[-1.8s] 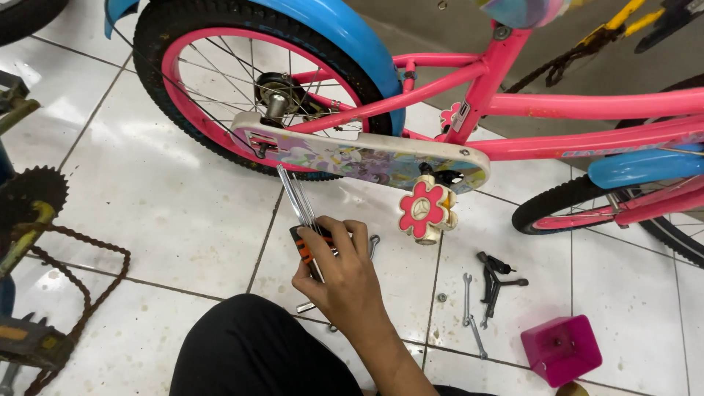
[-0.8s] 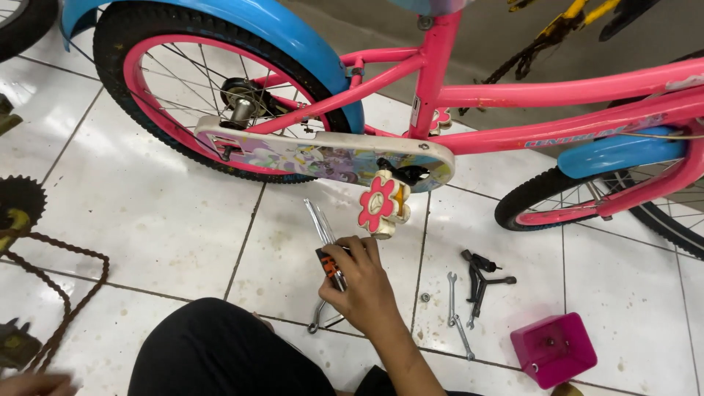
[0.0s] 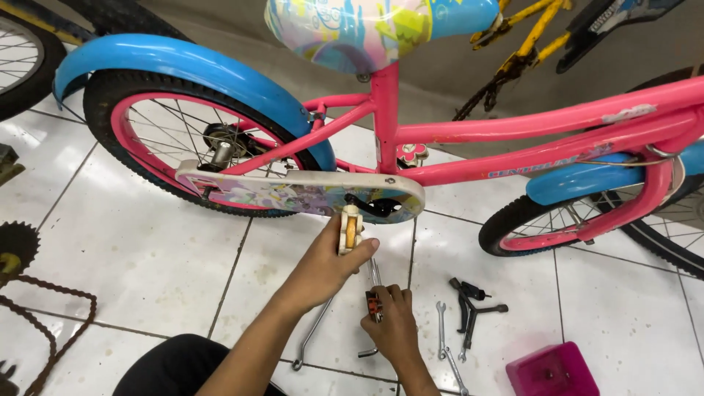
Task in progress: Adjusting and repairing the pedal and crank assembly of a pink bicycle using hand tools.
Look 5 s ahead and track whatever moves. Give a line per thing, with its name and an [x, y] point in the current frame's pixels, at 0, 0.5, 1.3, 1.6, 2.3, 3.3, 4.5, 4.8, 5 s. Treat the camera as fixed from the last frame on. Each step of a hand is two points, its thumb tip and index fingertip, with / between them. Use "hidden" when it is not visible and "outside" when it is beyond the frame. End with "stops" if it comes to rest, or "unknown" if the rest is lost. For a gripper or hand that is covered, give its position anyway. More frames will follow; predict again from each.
small silver combination wrench: [441, 329] [441, 329] [441, 329] [441, 329] [441, 329] [426, 320] [444, 318] [434, 304] [429, 289]
small silver combination wrench: [455, 372] [455, 372] [455, 372] [455, 372] [455, 372] [455, 372] [432, 338] [422, 333] [422, 333]
left hand: [374, 240]/[366, 233] [364, 226]/[351, 219] [176, 187]/[178, 182] [188, 184]/[198, 188] [236, 211]/[241, 204] [412, 335]/[413, 318] [450, 317]/[449, 301] [438, 297]/[442, 301] [431, 286]/[437, 289]
right hand: [370, 318]/[373, 292] [397, 246]/[400, 232] [369, 218]/[377, 185] [270, 264]/[261, 252] [322, 260]/[320, 249] [435, 311]/[450, 283] [437, 324]/[439, 323] [471, 316]/[475, 320] [512, 345]/[519, 357]

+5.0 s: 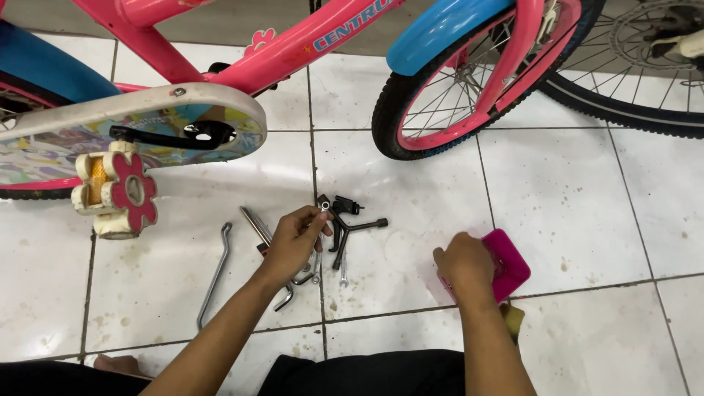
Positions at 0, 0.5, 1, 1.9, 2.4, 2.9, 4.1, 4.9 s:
magenta plastic container: [493, 267] [436, 250] [425, 251] [435, 254] stops
small silver combination wrench: [321, 222] [296, 221] [302, 223] [328, 252] stops
small silver nut: [303, 274] [303, 274] [347, 271] [426, 265] [421, 251] [404, 253] [422, 262] [430, 246]
left hand: [323, 218]/[336, 219] [298, 218]/[311, 206] [311, 229]/[316, 219] [400, 261]/[385, 255] [420, 265]/[421, 240] [408, 263]/[408, 253] [424, 266]/[426, 258] [434, 250]/[430, 242]
right hand: [437, 254]/[448, 263] [372, 253]/[384, 245] [315, 276]/[315, 266] [429, 262]/[416, 261] [422, 255]/[418, 235] [432, 279]/[429, 271] [425, 256]/[427, 249] [432, 246]/[428, 241]

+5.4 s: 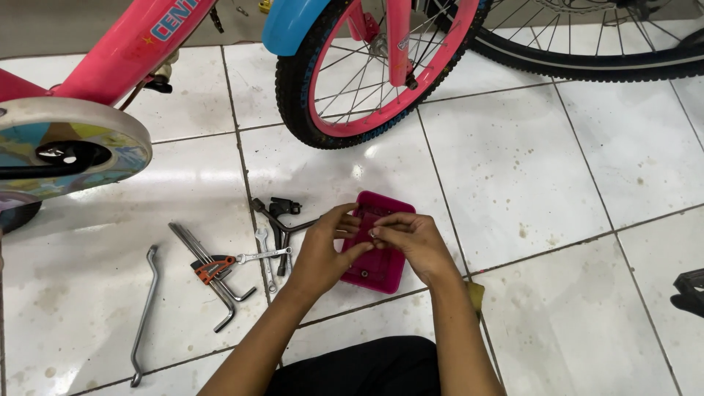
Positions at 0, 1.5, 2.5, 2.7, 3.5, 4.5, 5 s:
magenta plastic container: [377, 242] [372, 247] [357, 244] stops
long offset ring wrench: [145, 315] [145, 315] [145, 315] [145, 315] hidden [149, 271] [117, 356]
dirty yellow sponge: [475, 298] [475, 298] [383, 224] [296, 214] [139, 213] [128, 226] [69, 244]
small silver nut: [372, 232] [355, 225] hidden hidden hidden hidden hidden
left hand: [370, 245]/[356, 208] [344, 265]/[342, 249] [367, 230]/[359, 194] [292, 210]/[291, 188] [130, 204]/[134, 200] [99, 219]/[71, 215] [116, 352]/[129, 283]
right hand: [371, 231]/[374, 224] [380, 228]/[375, 208] [370, 245]/[372, 211] [298, 241]/[306, 203] [264, 239]/[278, 218] [186, 245]/[179, 260] [181, 277]/[178, 288]

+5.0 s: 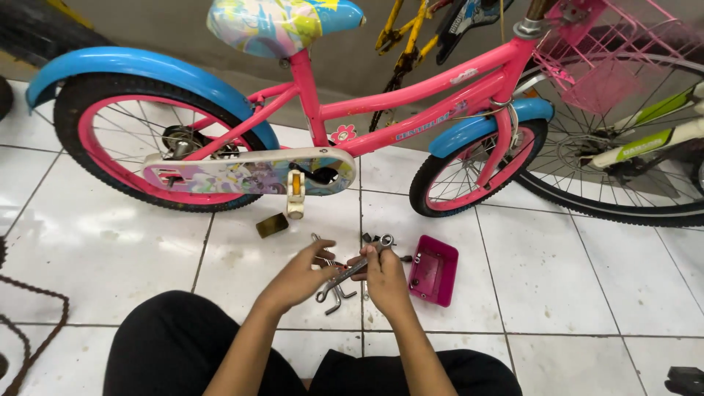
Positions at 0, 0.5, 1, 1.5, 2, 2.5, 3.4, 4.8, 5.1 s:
pink children's bicycle: [319, 132] [319, 132] [319, 132] [319, 132] [319, 132] [319, 143] [301, 157] [291, 161] [284, 168]
long offset ring wrench: [354, 268] [386, 317] [364, 306] [384, 229] [454, 202] [502, 169] [490, 223] [487, 234] [484, 237]
left hand: [337, 274]/[334, 246] [377, 332]/[383, 322] [367, 310]/[375, 320] [381, 247]/[388, 256] [355, 213]/[349, 208] [328, 178]/[325, 177] [312, 194]/[304, 193] [254, 196]/[266, 187] [250, 206]/[263, 194]
right hand: [371, 247]/[360, 256] [384, 292]/[383, 288] [361, 286]/[377, 275] [378, 239]/[372, 230] [434, 192]/[437, 210] [488, 170]/[508, 165] [484, 225]/[497, 222] [481, 236]/[491, 235] [476, 235]/[486, 234]

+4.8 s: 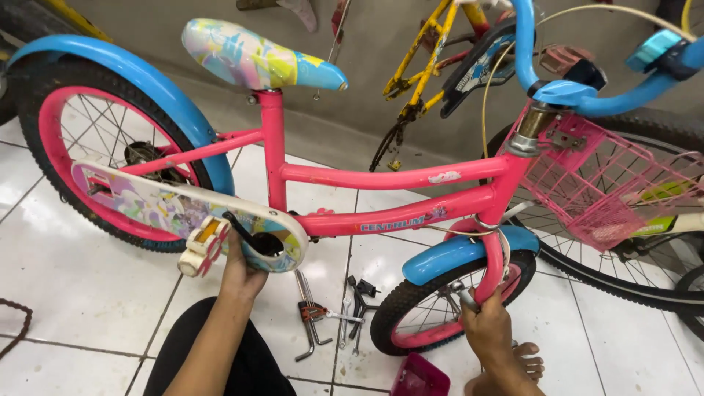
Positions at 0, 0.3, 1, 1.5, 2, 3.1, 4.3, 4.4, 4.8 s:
pink children's bicycle: [277, 198] [269, 205] [297, 206] [297, 214] [301, 203] stops
long offset ring wrench: [469, 301] [465, 303] [486, 286] [496, 301] [510, 322] [474, 382] outside [406, 395] [330, 383]
small red-handled screwdriver: hidden hidden hidden hidden hidden outside [471, 395] outside [395, 370]
left hand: [232, 231]/[249, 220] [225, 242]/[245, 227] [258, 239]/[274, 229] [265, 237]/[279, 235] [297, 278]/[296, 272] [463, 382]/[467, 389] [405, 372]/[421, 380] [391, 367]/[407, 377] [327, 353]/[341, 363]
right hand: [464, 299]/[475, 300] [459, 297]/[471, 297] [483, 283]/[495, 292] [482, 262]/[495, 265] [482, 287]/[497, 300] outside outside/[462, 391] outside/[438, 392] [400, 390]/[387, 367]

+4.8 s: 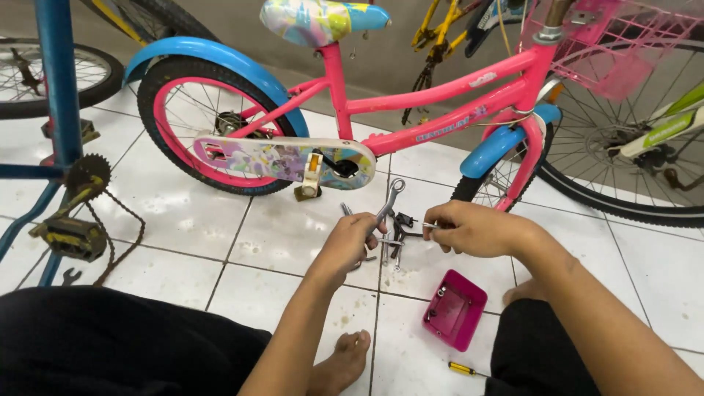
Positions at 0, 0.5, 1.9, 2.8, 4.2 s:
pink children's bicycle: [344, 126] [344, 126] [344, 126] [336, 141] [337, 124]
long offset ring wrench: [380, 220] [369, 216] [343, 254] [333, 260] [333, 260]
small red-handled screwdriver: [430, 225] [448, 222] hidden hidden [362, 144]
left hand: [374, 222]/[386, 233] [366, 206]/[374, 233] [345, 254]/[348, 245] [341, 180]/[328, 170] [323, 148]/[323, 139]
right hand: [436, 234]/[424, 230] [447, 234]/[449, 243] [381, 240]/[377, 234] [438, 188]/[479, 179] [355, 152]/[363, 141]

